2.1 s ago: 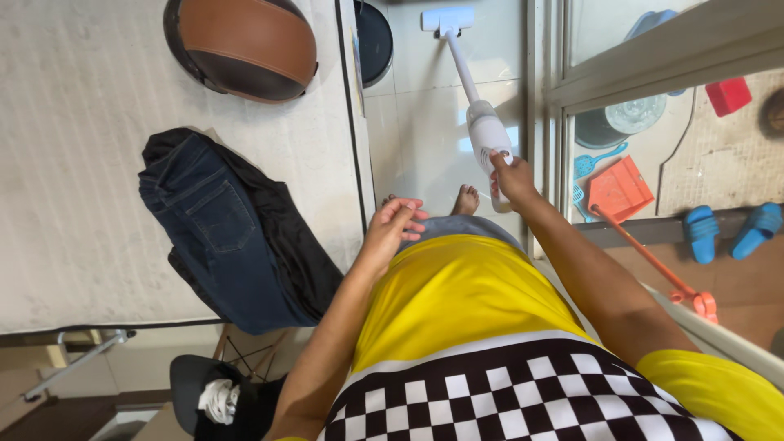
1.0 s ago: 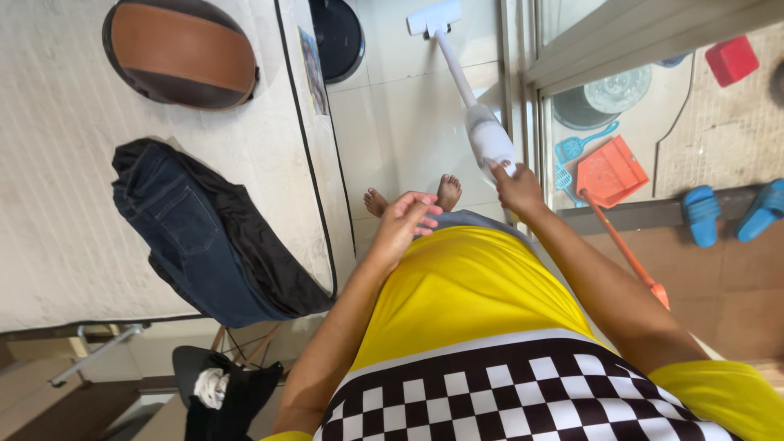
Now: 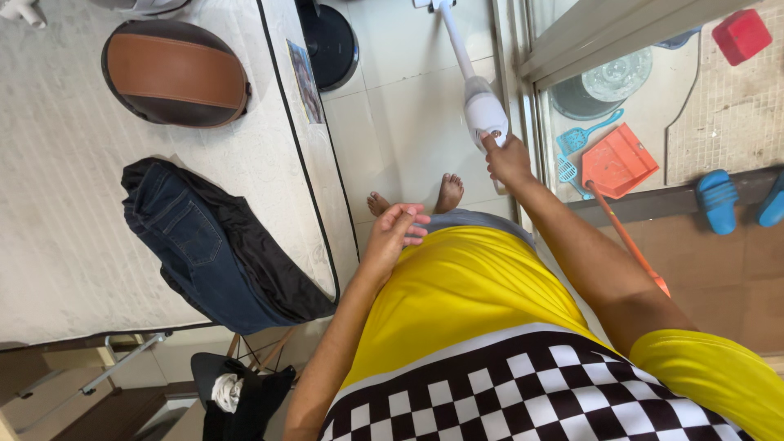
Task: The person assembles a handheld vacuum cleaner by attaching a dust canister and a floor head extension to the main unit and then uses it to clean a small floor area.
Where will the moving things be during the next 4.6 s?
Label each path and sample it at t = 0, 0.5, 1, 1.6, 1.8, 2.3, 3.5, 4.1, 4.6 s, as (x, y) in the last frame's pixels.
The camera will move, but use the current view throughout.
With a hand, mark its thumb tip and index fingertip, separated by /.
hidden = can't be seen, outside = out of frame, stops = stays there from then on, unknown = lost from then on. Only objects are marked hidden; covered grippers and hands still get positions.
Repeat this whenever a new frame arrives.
white stick vacuum cleaner: (478, 93) (480, 90) (504, 141) (512, 152) (508, 128) (496, 94) (478, 224) (477, 264) (481, 231)
left hand: (412, 210)/(422, 210) (420, 209)/(430, 209) (431, 204)/(440, 206) (434, 200)/(442, 204) (432, 203)/(441, 205) (422, 215)/(432, 215) (382, 310)/(394, 307) (380, 345)/(392, 341) (383, 361)/(394, 356)
right hand: (483, 135)/(492, 147) (482, 133)/(491, 143) (517, 196)/(523, 205) (529, 207)/(536, 220) (520, 179)/(527, 193) (508, 140)/(514, 152) (490, 273)/(495, 281) (491, 312)/(495, 324) (495, 263)/(497, 271)

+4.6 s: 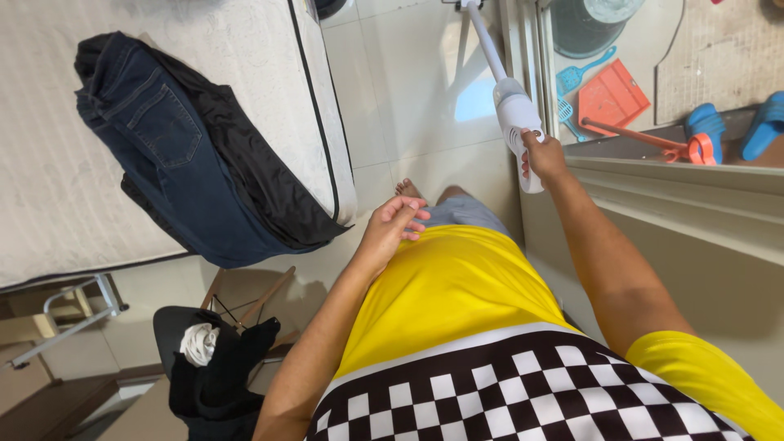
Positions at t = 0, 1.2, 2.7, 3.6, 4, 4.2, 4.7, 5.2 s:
white stick vacuum cleaner: (508, 94) (541, 172) (476, 217) (434, 217) (456, 238) (453, 221) (426, 148) (415, 114)
left hand: (414, 203)/(424, 206) (510, 243)/(511, 241) (405, 322)/(416, 317) (358, 359)/(370, 351) (372, 339)/(384, 335) (385, 323)/(397, 319) (404, 294)/(414, 287) (417, 278)/(426, 269)
right hand: (524, 131)/(524, 146) (558, 224)/(560, 237) (499, 260)/(503, 267) (455, 250)/(459, 257) (485, 279)/(494, 285) (484, 262)/(492, 266) (455, 177)/(470, 186) (446, 138)/(460, 145)

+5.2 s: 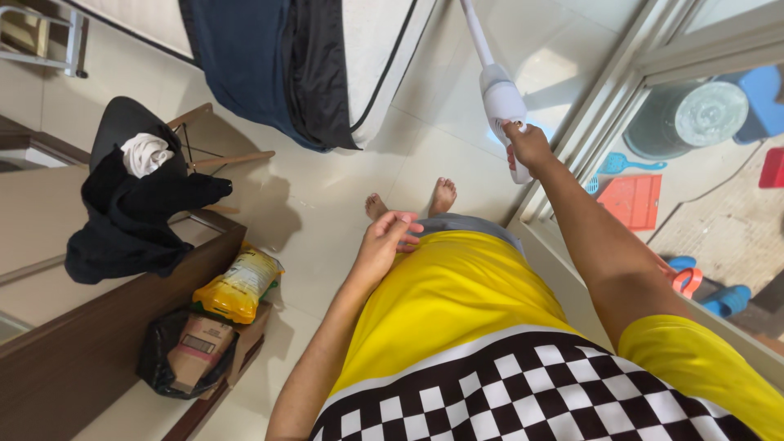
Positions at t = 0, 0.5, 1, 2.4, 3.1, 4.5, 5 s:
white stick vacuum cleaner: (495, 81) (504, 139) (487, 109) (482, 141) (455, 164) (409, 216) (430, 252)
left hand: (405, 218)/(415, 218) (439, 205)/(447, 209) (423, 211)/(432, 212) (428, 217)/(436, 220) (391, 240)/(401, 241) (315, 279)/(327, 281) (336, 272)/(345, 276)
right hand: (505, 122)/(509, 139) (520, 193)/(526, 206) (501, 156)/(509, 174) (503, 190)/(513, 209) (476, 213)/(487, 229) (418, 256)/(426, 276) (431, 299)/(431, 312)

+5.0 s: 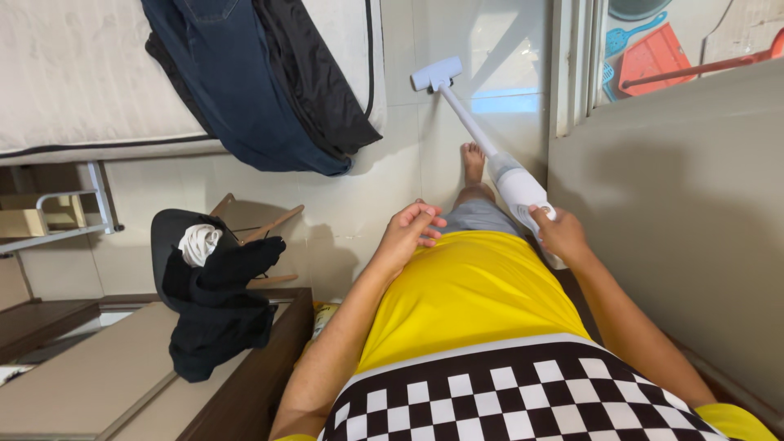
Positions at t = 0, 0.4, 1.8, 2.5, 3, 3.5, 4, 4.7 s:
white stick vacuum cleaner: (503, 165) (488, 109) (463, 86) (485, 156) (522, 55) outside (548, 54) (533, 186)
left hand: (430, 210)/(440, 214) (452, 189)/(459, 194) (385, 162)/(397, 167) (415, 167)/(422, 174) (450, 124)/(458, 133) (470, 120)/(476, 126) (482, 141)/(488, 147) (460, 241)/(464, 247)
right hand: (532, 207)/(538, 224) (505, 148)/(508, 163) (479, 128)/(482, 146) (497, 210)/(497, 226) (534, 97)/(534, 116) (554, 28)/(557, 51) (558, 97)/(557, 115) (541, 235)/(540, 246)

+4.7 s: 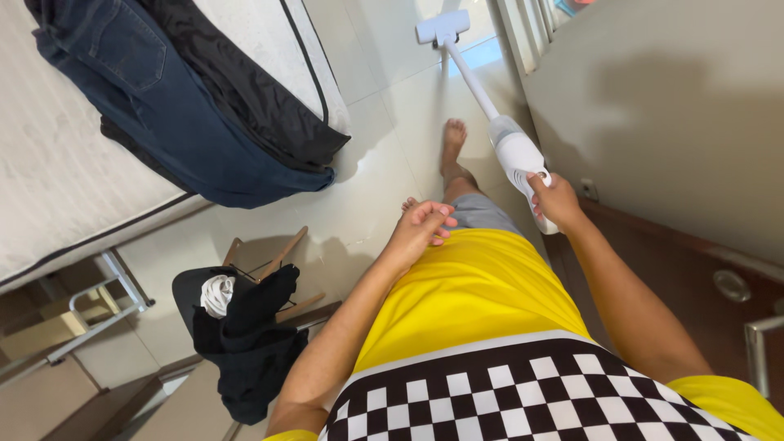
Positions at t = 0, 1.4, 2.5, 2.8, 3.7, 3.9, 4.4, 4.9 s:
white stick vacuum cleaner: (505, 130) outside (566, 94) (563, 85) outside outside (564, 55) (580, 93)
left hand: (443, 210)/(451, 214) (483, 116)/(490, 119) (510, 99)/(517, 104) (507, 97)/(512, 104) (490, 111)/(495, 116) (495, 106)/(501, 110) (525, 93)/(529, 100) (520, 89)/(524, 96)
right hand: (529, 176)/(532, 188) outside (608, 144)/(610, 153) (602, 134)/(604, 138) outside outside (603, 106)/(603, 116) (621, 149)/(626, 158)

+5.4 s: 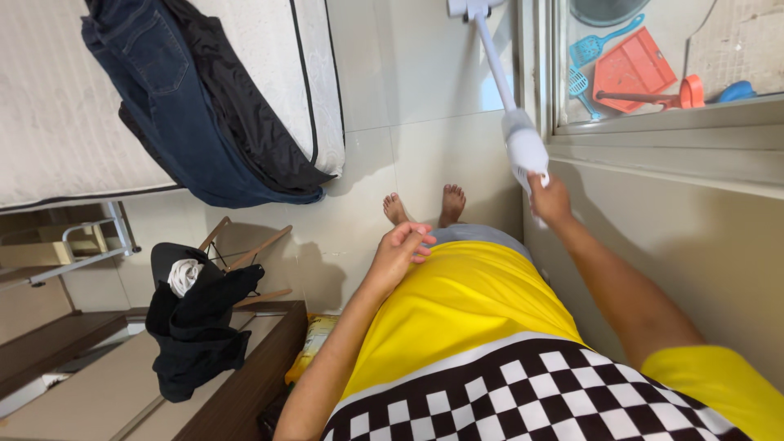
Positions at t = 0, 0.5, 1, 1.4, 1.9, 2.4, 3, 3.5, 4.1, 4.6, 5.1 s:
white stick vacuum cleaner: (517, 124) (504, 87) (490, 126) (450, 68) outside outside outside outside outside outside outside
left hand: (421, 230)/(430, 230) (418, 228)/(427, 230) (423, 178)/(432, 181) (361, 128)/(373, 132) (318, 77)/(336, 84) (360, 17)/(375, 22) outside outside outside outside outside
right hand: (531, 172)/(532, 189) (515, 132)/(519, 150) (510, 178)/(514, 193) (469, 117)/(474, 136) outside/(435, 23) outside outside outside outside/(537, 0) outside outside

